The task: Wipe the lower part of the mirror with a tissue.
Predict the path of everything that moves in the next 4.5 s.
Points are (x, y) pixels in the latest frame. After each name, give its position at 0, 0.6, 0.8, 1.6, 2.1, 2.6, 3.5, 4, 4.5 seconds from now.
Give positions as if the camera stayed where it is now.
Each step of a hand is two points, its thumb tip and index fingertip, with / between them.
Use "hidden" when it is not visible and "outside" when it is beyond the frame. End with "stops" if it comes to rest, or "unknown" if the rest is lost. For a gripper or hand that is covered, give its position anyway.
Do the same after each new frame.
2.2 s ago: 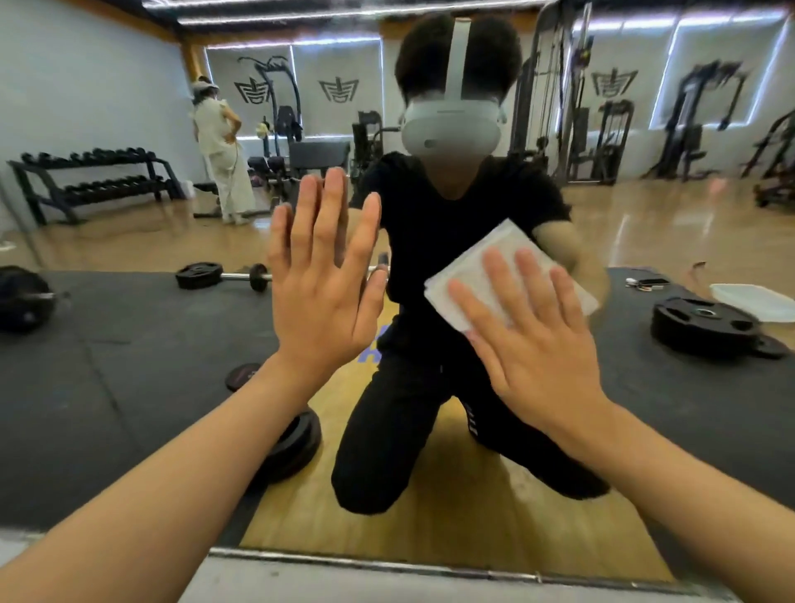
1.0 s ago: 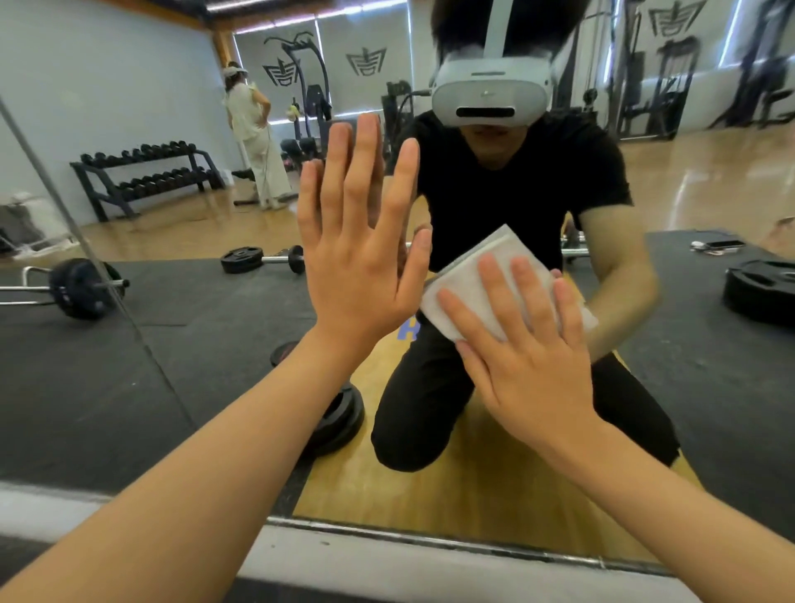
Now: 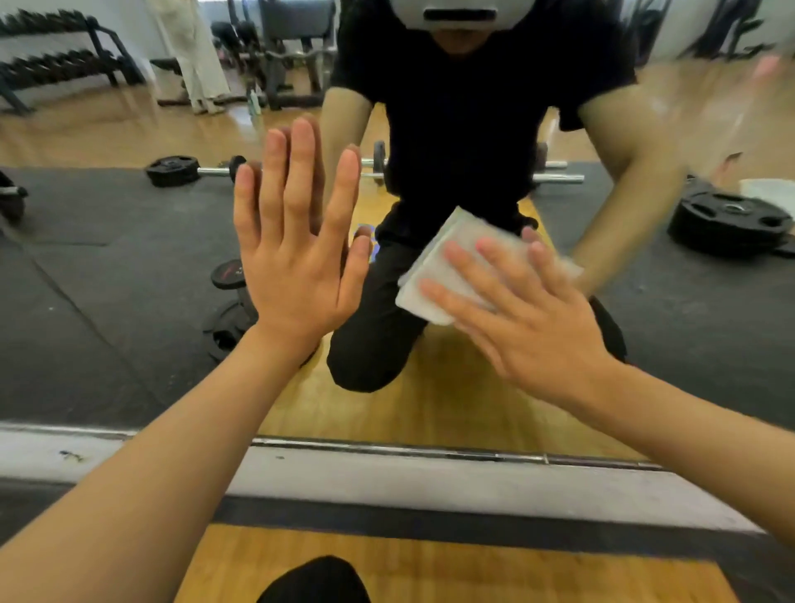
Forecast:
folded white tissue: (476, 269) (449, 412) (423, 419) (530, 432) (514, 419) (550, 280) outside outside (528, 253)
right hand: (476, 307)/(438, 272) (480, 428)/(422, 408) (446, 436)/(395, 419) (505, 444)/(525, 410) (485, 432)/(492, 393) (497, 310)/(519, 256) outside (634, 54)/outside (502, 283)/(492, 232)

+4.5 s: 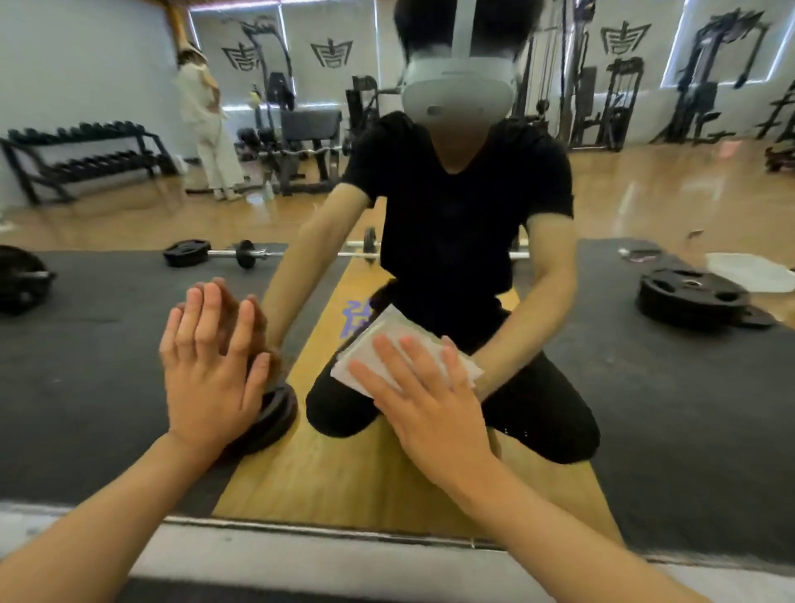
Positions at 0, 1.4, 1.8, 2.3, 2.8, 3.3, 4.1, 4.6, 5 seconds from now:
folded white tissue: (401, 361) (467, 359) (471, 461) (451, 492) (425, 504) (509, 533) (494, 425) (491, 334) (509, 183)
left hand: (264, 345)/(242, 292) (369, 277)/(365, 209) (385, 291)/(374, 217) (380, 296)/(371, 218) (382, 298)/(367, 220) (385, 299)/(369, 220) (386, 297)/(373, 222) stops
right hand: (388, 382)/(365, 348) (460, 385)/(426, 350) (486, 488)/(438, 448) (461, 514)/(422, 481) (443, 512)/(395, 495) (537, 569)/(480, 511) (463, 443)/(475, 412) (456, 359)/(480, 308) (469, 223)/(480, 150)

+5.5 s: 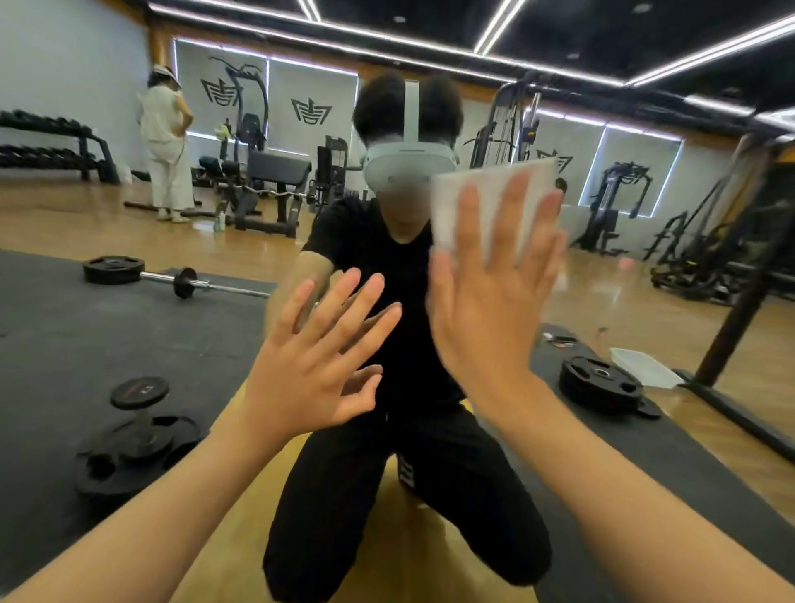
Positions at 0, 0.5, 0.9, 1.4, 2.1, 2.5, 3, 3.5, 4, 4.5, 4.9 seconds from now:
folded white tissue: (497, 230) (685, 245) (550, 212) (445, 215) (523, 317) (496, 541) (477, 515) (466, 413) (442, 511) (525, 582) (531, 446)
left hand: (373, 359)/(388, 295) (375, 353)/(390, 294) (372, 356)/(388, 296) (373, 356)/(386, 299) (377, 372)/(397, 317) stops
right hand: (446, 244)/(482, 182) (624, 245)/(682, 189) (515, 255)/(519, 190) (397, 241)/(410, 175) (474, 304)/(529, 283) (508, 530)/(544, 550) (455, 516)/(504, 508) (423, 423)/(466, 392) (410, 506)/(473, 515) (527, 565)/(558, 580) (488, 462)/(514, 424)

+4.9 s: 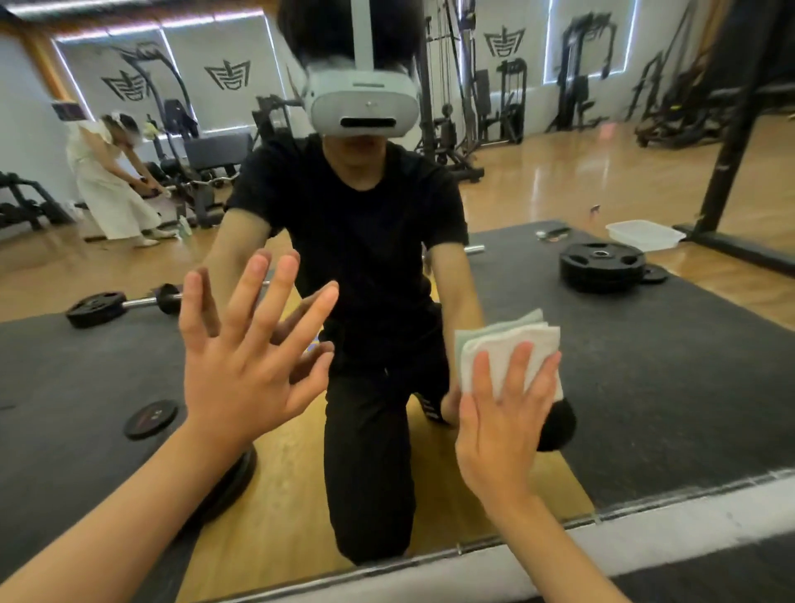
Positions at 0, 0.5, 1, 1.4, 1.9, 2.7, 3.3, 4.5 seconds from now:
folded white tissue: (511, 362) (483, 197) (459, 128) (513, 236) (528, 224) (589, 226) (588, 202) (508, 107)
left hand: (322, 337)/(320, 277) (328, 339)/(325, 278) (328, 337)/(326, 274) (328, 335)/(324, 274) (329, 336)/(325, 274) (317, 338)/(321, 279) (431, 254)/(415, 161) (431, 245)/(407, 157)
right hand: (472, 390)/(489, 345) (438, 244)/(450, 176) (411, 185)/(412, 106) (464, 268)/(473, 206) (483, 270)/(487, 205) (542, 274)/(548, 216) (548, 242)/(558, 167) (477, 169)/(460, 86)

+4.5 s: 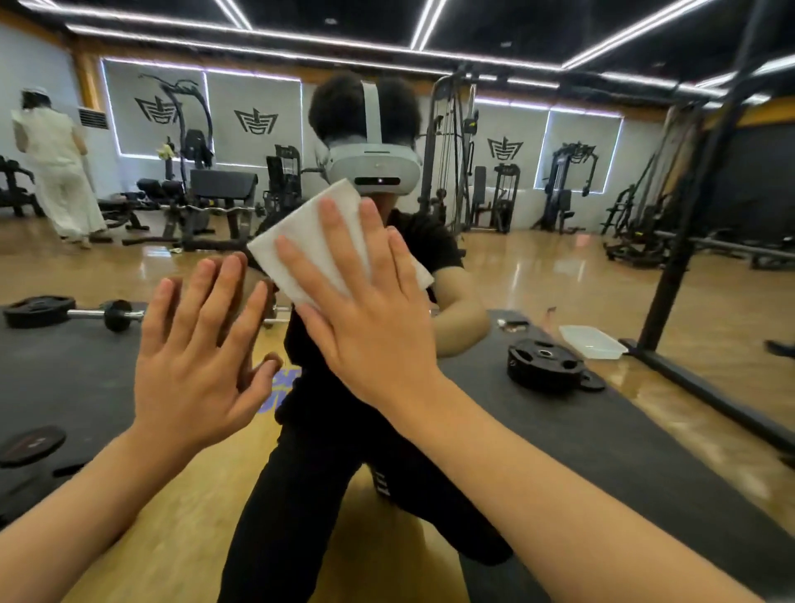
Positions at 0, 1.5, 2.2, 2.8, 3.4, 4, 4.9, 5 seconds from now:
folded white tissue: (338, 251) (360, 392) (338, 349) (362, 459) (370, 519) (351, 566) (344, 577) outside
left hand: (274, 344)/(253, 271) (262, 349)/(256, 280) (266, 347)/(253, 278) (254, 418)/(238, 355) (254, 464)/(242, 418) (250, 466)/(237, 419) (250, 465)/(230, 412) (251, 465)/(229, 413)
right hand: (306, 294)/(296, 230) (344, 420)/(319, 378) (310, 381)/(301, 332) (337, 487)/(324, 448) (353, 535)/(331, 504) (356, 584)/(313, 556) (340, 593)/(310, 569) outside/(317, 600)

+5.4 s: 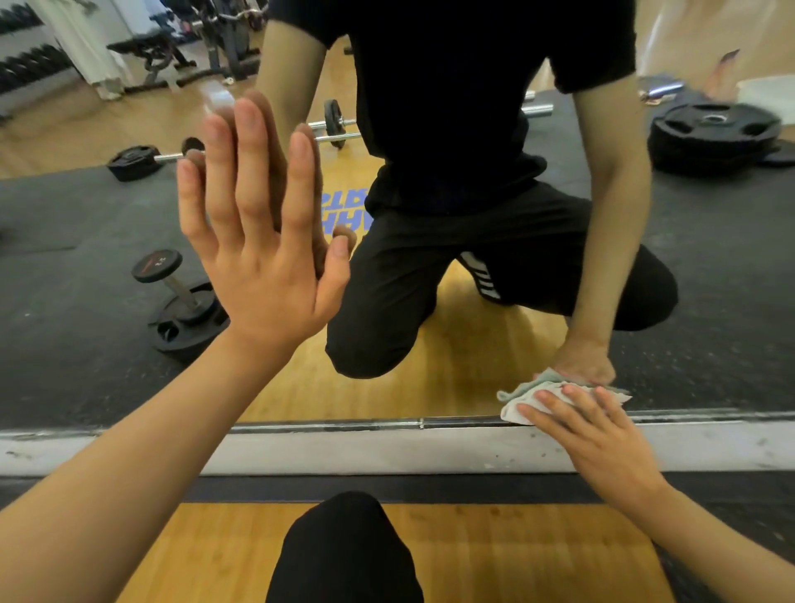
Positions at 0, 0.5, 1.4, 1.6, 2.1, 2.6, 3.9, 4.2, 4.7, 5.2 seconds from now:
folded white tissue: (559, 403) (550, 305) (550, 190) (565, 191) (567, 88) (607, 25) outside (770, 132) (623, 396) (608, 347)
left hand: (328, 219)/(281, 132) (331, 223)/(284, 126) (340, 229)/(292, 134) (340, 224)/(292, 130) (339, 221)/(285, 127) (339, 226)/(290, 132) (530, 222)/(558, 69) (522, 231)/(560, 104) (507, 267)/(551, 128) (498, 263)/(548, 123)
right hand: (591, 442)/(529, 387) (504, 333)/(527, 286) (486, 230)/(521, 141) (501, 233)/(536, 148) (480, 130)/outside (513, 77)/outside (672, 16)/outside (673, 122)/(786, 42) (635, 389)/(679, 402) (570, 342)/(632, 319)

